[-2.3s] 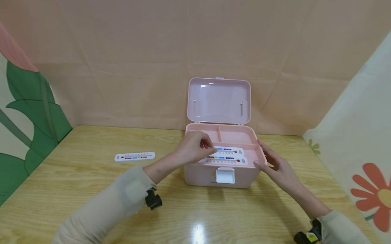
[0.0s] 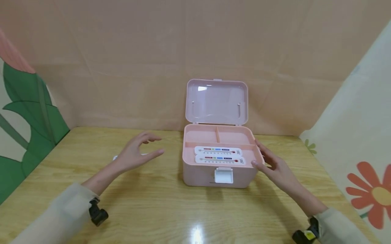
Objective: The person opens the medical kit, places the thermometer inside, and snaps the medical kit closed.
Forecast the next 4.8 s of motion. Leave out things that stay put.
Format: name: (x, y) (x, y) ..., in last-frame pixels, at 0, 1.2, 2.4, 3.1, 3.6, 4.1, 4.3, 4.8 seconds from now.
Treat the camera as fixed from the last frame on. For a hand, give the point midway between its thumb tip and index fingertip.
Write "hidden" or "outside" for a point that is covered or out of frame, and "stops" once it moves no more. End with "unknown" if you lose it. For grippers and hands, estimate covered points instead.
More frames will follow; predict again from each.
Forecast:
left hand: (169, 145) (145, 156) (136, 159) (134, 160) (134, 161) (136, 161) (137, 160) (139, 157)

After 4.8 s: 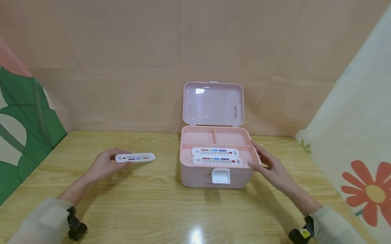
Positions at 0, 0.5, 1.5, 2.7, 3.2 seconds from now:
white thermometer: (135, 158) (140, 150) (148, 138) (177, 137) (194, 140)
left hand: (137, 159) (143, 152) (148, 140) (177, 138) (194, 143)

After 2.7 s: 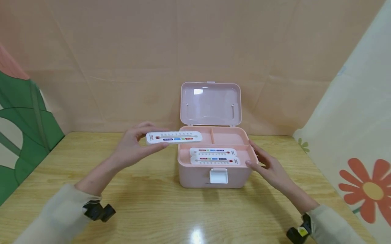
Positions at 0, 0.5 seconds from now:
white thermometer: (174, 138) (191, 141)
left hand: (174, 139) (191, 143)

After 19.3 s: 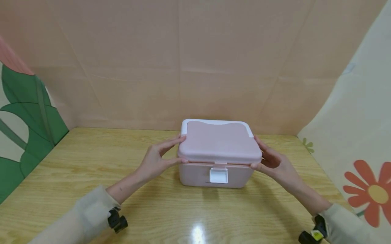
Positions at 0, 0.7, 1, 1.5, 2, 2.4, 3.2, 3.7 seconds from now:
left hand: (192, 149) (193, 151) (193, 151) (193, 152) (194, 152) (194, 152) (198, 151) (205, 163)

